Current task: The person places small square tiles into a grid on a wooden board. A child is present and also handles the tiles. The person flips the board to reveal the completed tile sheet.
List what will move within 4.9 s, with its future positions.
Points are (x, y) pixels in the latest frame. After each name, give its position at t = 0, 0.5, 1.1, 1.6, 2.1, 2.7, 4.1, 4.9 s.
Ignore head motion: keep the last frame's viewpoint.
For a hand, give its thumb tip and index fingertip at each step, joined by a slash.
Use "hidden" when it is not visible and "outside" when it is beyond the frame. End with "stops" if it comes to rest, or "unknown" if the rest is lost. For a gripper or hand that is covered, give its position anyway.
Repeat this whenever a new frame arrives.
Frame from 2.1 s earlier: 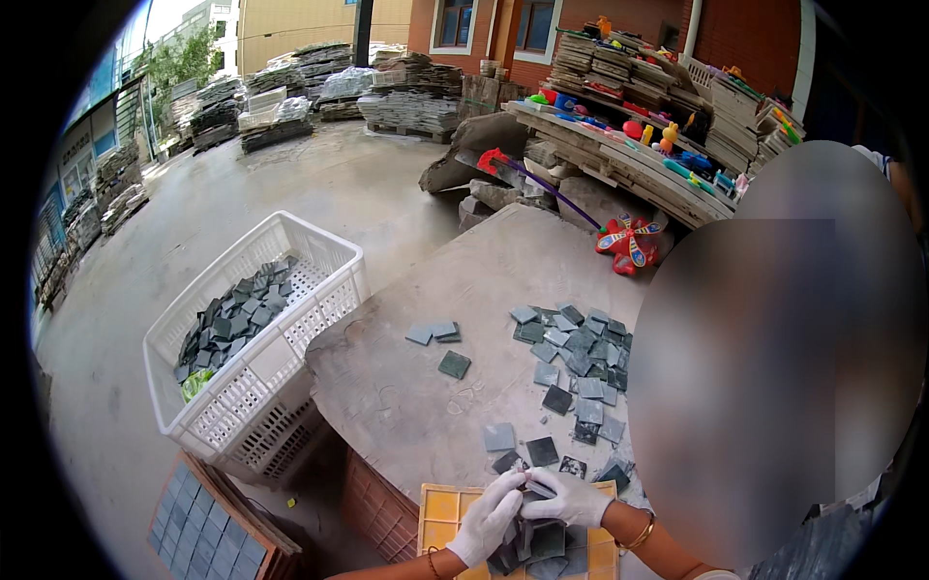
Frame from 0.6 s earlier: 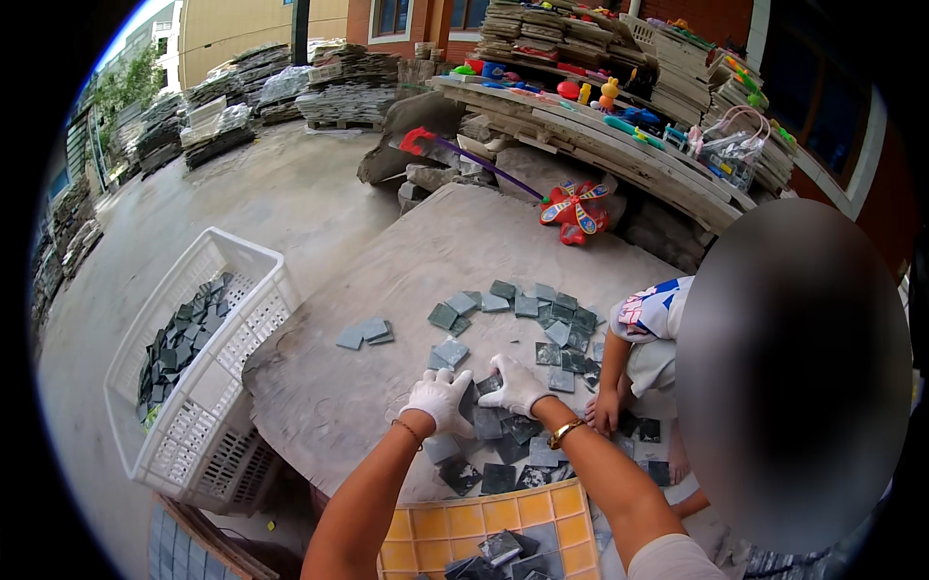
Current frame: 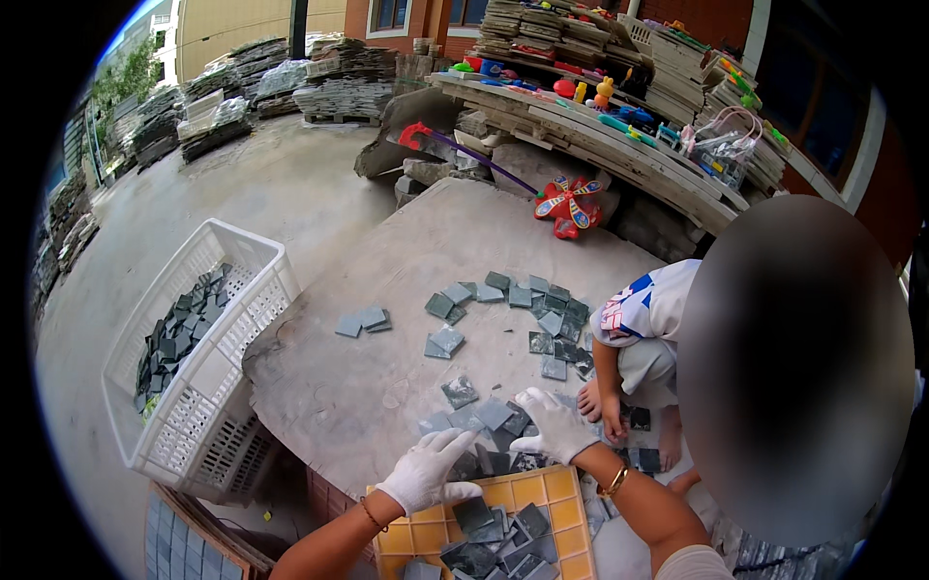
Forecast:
small bunch of blue-grey tiles: (364, 320) (372, 321) (382, 316) (407, 335) hidden hidden hidden hidden
left hand: (479, 490)/(470, 432) (386, 340)/(359, 302) (391, 326)/(384, 312) (415, 343)/(407, 331) (451, 362)/(441, 337) (452, 328)/(457, 309) (475, 530)/(474, 481) outside/(447, 577)
right hand: (508, 447)/(513, 406) (508, 477)/(494, 447) (537, 325)/(551, 305) (528, 353)/(532, 332) (513, 341)/(523, 321) (522, 328)/(527, 306) (503, 515)/(501, 465) outside/(531, 559)

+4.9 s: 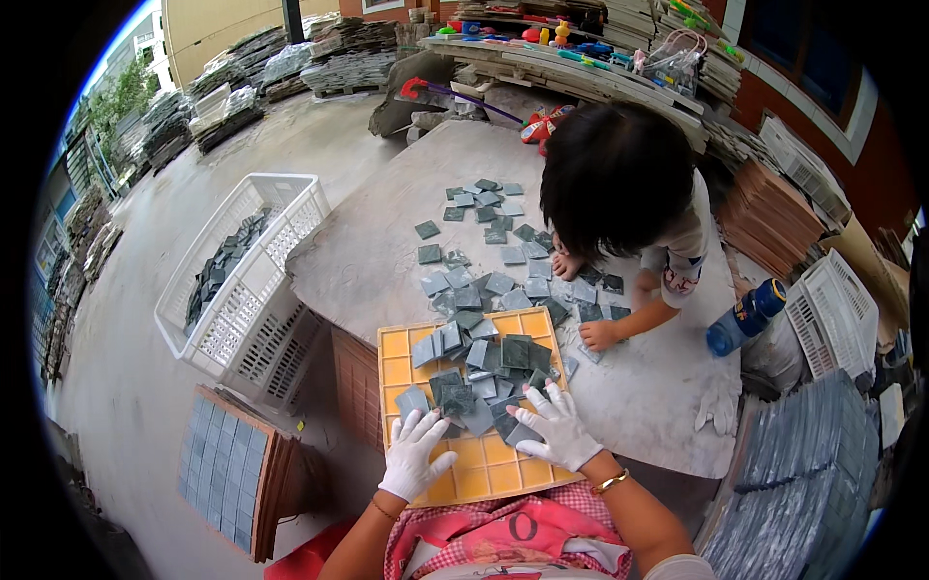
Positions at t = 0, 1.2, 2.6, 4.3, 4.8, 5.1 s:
dark mottled square tile: hidden (449, 453) (432, 451) stops
left hand: (451, 457)/(444, 420) (453, 481)/(439, 441) (439, 481)/(426, 451) (447, 487)/(429, 459) stops
right hand: (524, 439)/(519, 402) (564, 422)/(559, 417) (542, 363)/(541, 338) (614, 327)/(601, 312) (610, 312)/(603, 296) (580, 283)/(583, 279)

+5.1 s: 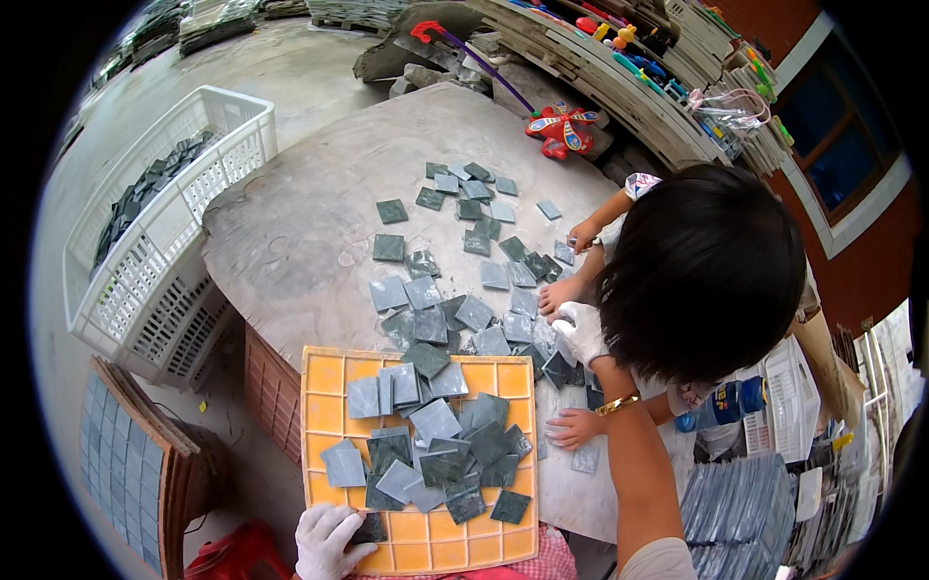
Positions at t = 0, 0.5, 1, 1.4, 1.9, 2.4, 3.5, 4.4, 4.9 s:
dark mottled square tile: (369, 528) (368, 530) (363, 526) (350, 553) (342, 554) (333, 555) stops
dark speckled square tile: hidden (527, 259) (533, 446) (523, 549) stops
dark green square tile: (509, 506) (509, 506) (509, 506) (509, 506) (509, 506) (509, 506) (481, 551) (443, 546) (441, 553)
grey-green square tile: (464, 505) (464, 505) (464, 505) (464, 505) (464, 505) (464, 505) (448, 515) (368, 553) (373, 552)
left hand: (375, 546)/(361, 516) (374, 547)/(362, 519) (368, 541)/(358, 510) (346, 563)/(340, 534) (337, 561)/(329, 535) (356, 567)/(344, 530) (430, 524)/(432, 494) (361, 568)/(359, 538) (367, 566)/(366, 539)
right hand: (555, 324)/(558, 318) (529, 275)/(544, 248) (537, 450)/(538, 408) (521, 557)/(524, 532) (520, 555)/(518, 540) (519, 518)/(526, 490) (480, 540)/(478, 516) (462, 545)/(456, 525) (450, 564)/(447, 540)

